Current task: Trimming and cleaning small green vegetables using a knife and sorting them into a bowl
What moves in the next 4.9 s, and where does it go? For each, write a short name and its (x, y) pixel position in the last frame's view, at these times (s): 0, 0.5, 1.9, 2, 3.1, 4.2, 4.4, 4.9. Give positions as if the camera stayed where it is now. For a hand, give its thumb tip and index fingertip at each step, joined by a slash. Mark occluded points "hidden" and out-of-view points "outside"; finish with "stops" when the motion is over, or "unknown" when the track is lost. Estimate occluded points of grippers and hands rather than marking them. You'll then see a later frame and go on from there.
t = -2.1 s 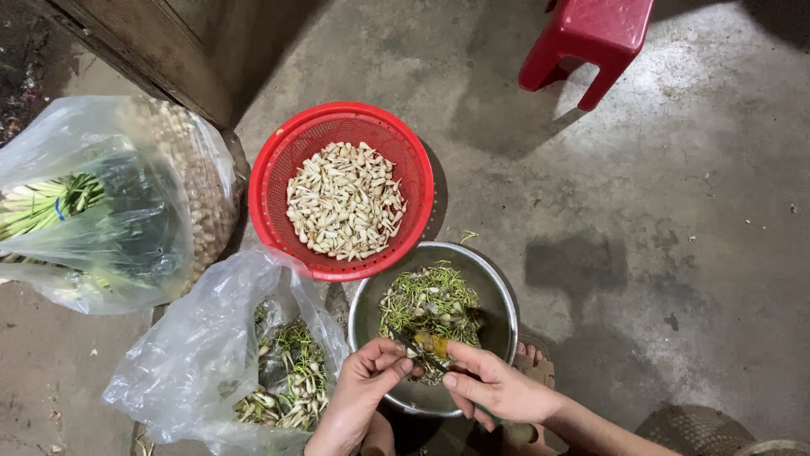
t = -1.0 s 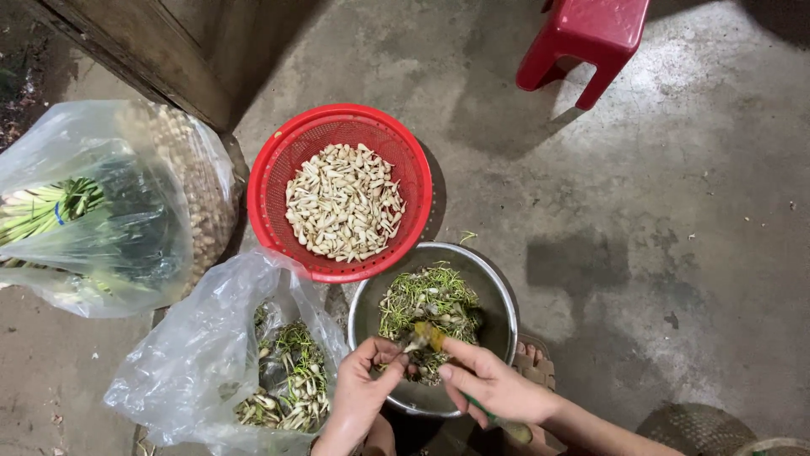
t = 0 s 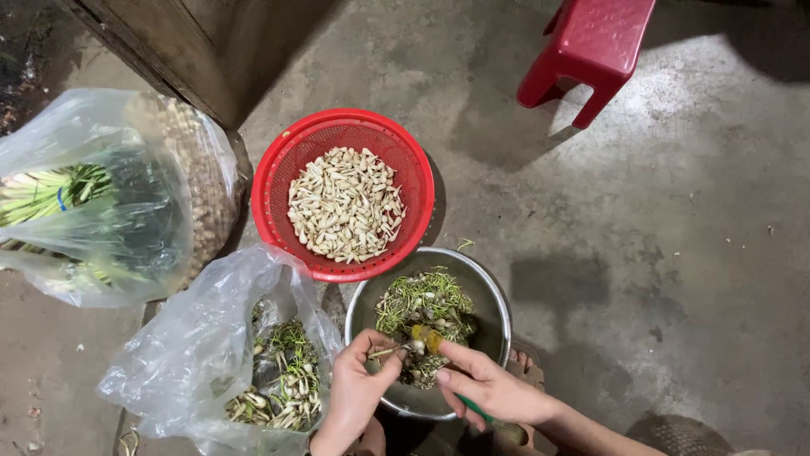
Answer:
green-handled knife: (453, 386) (472, 373) (472, 381) (471, 383) (471, 378) (471, 379) (471, 383) (471, 376)
small white bulb with green stem: (408, 347) (419, 342) (422, 332) (424, 332) (432, 331) (426, 332) stops
left hand: (399, 359)/(395, 352) (412, 351)/(412, 339) (418, 342)/(416, 322) (416, 338)/(416, 319) (417, 335)/(423, 318) (417, 338)/(420, 324) (419, 341)/(418, 328) (427, 345)/(431, 333)
right hand: (441, 375)/(437, 377) (462, 355)/(439, 346) (462, 369)/(438, 340) (458, 373)/(438, 333) (460, 363)/(445, 334) (460, 363)/(437, 337) stops

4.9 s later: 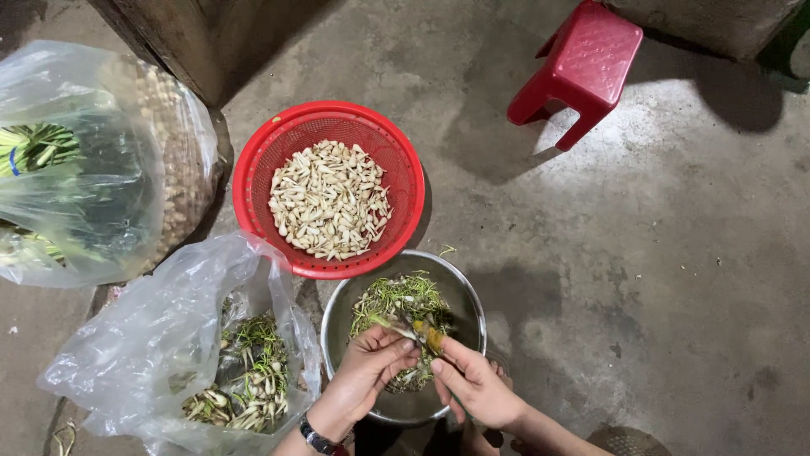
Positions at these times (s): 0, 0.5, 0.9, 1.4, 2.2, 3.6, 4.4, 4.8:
small white bulb with green stem: (402, 331) (413, 340) (414, 339) (404, 335) (396, 343) (398, 362) (394, 339) (397, 345)
left hand: (405, 346)/(409, 334) (395, 341)/(406, 332) (411, 356)/(416, 331) (400, 349)/(409, 324) (402, 357)/(408, 334) (394, 368)/(400, 374) (384, 344)/(390, 334) (381, 340)/(390, 341)
right hand: (436, 366)/(420, 342) (436, 368)/(419, 340) (451, 345)/(438, 318) (437, 375)/(419, 345) (435, 380)/(422, 343) (433, 384)/(416, 365) (440, 367)/(421, 336) (440, 363)/(420, 342)

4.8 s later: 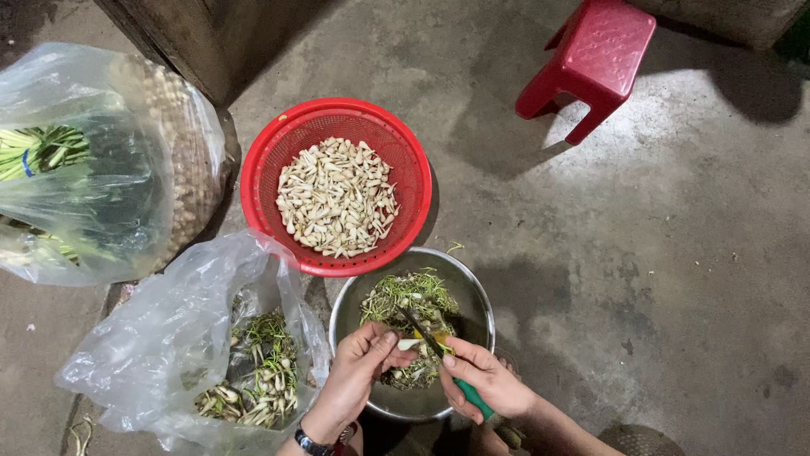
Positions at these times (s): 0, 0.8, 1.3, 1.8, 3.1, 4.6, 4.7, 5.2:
green-handled knife: (457, 377) (469, 373) (460, 380) (430, 391) (435, 393) (448, 387) (447, 391) (447, 395)
small white bulb with green stem: (406, 343) (380, 294) hidden hidden hidden hidden hidden hidden
small white bulb with green stem: hidden hidden hidden (355, 362) (379, 381) (394, 350) (389, 355) (395, 351)
left hand: (390, 338)/(399, 339) (380, 297)/(385, 271) (231, 330)/(231, 337) (357, 368)/(361, 351) (375, 393)/(371, 396) (383, 371)/(386, 363) stops
right hand: (450, 361)/(430, 340) (457, 344)/(449, 319) (440, 358)/(424, 336) (417, 397)/(399, 353) (417, 401)/(403, 379) (429, 381)/(408, 350) (430, 377)/(408, 356) (425, 390)/(411, 353)

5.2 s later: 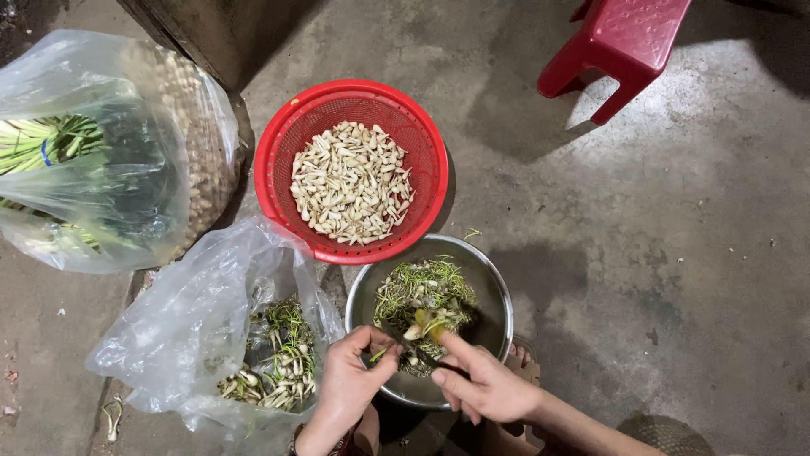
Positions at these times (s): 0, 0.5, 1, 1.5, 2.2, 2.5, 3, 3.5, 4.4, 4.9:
left hand: (397, 357)/(396, 352) (390, 351)/(394, 340) (397, 337)/(396, 324) (409, 351)/(407, 333) (404, 348)/(400, 329) (405, 354)/(403, 334) (409, 351)/(408, 320) (405, 347)/(406, 318) (388, 335)/(391, 322) (395, 344)/(394, 331)
right hand: (438, 375)/(424, 338) (445, 368)/(421, 335) (444, 364)/(422, 346) (442, 366)/(417, 337) (448, 363)/(434, 367) (454, 362)/(433, 361) (449, 368)/(427, 359) (455, 355)/(435, 340) (449, 355)/(429, 320) (443, 366)/(425, 356)

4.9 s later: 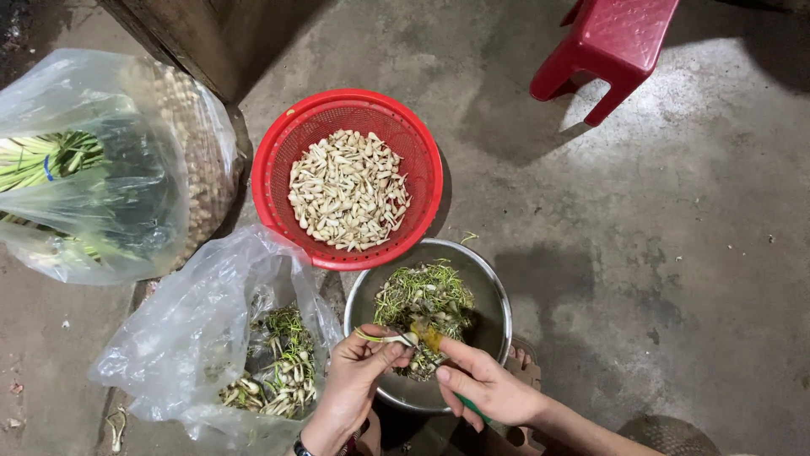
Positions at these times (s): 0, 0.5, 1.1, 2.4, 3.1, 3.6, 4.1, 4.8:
green-handled knife: (457, 388) (460, 380) (465, 370) (468, 374) (438, 383) (440, 385) (440, 382) (457, 368)
small white bulb with green stem: hidden hidden hidden hidden (348, 336) (393, 356) (395, 368) (401, 349)
left hand: (395, 349)/(394, 336) (396, 354)/(397, 338) (397, 364)/(402, 356) (267, 312)/(270, 306) (347, 350)/(341, 321) (384, 372)/(380, 358) (386, 374)/(383, 359) (392, 363)/(396, 342)
right hand: (442, 371)/(425, 361) (453, 366)/(430, 350) (455, 350)/(452, 359) (454, 355)/(438, 320) (423, 386)/(406, 346) (429, 392)/(407, 355) (429, 390)/(415, 371) (443, 367)/(424, 332)

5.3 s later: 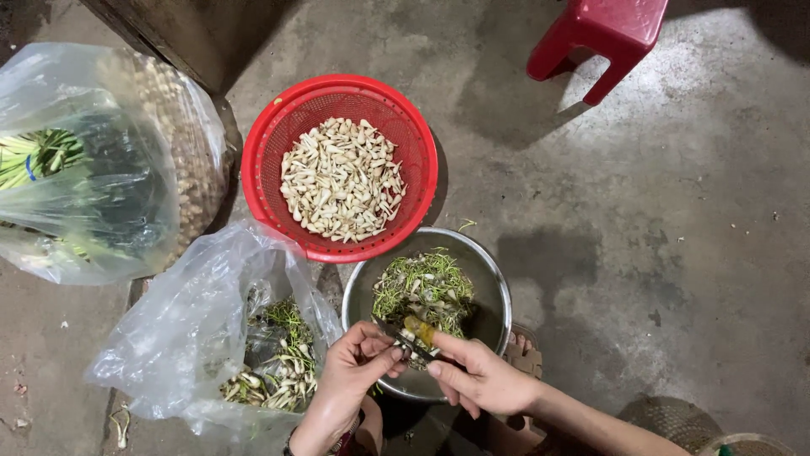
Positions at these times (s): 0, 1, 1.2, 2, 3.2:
green-handled knife: (445, 365) (455, 369) (461, 376) (454, 369) (451, 371)
small white bulb with green stem: (405, 341) (409, 338) (412, 332) (413, 328) (410, 323)
left hand: (395, 355)/(390, 341) (397, 348)/(397, 334) (402, 351)/(398, 337) (403, 347)/(396, 335) (400, 339)/(392, 324)
right hand: (437, 368)/(411, 334) (438, 361)/(416, 325) (445, 359)/(428, 306) (440, 363)/(421, 323) (439, 359)/(422, 339)

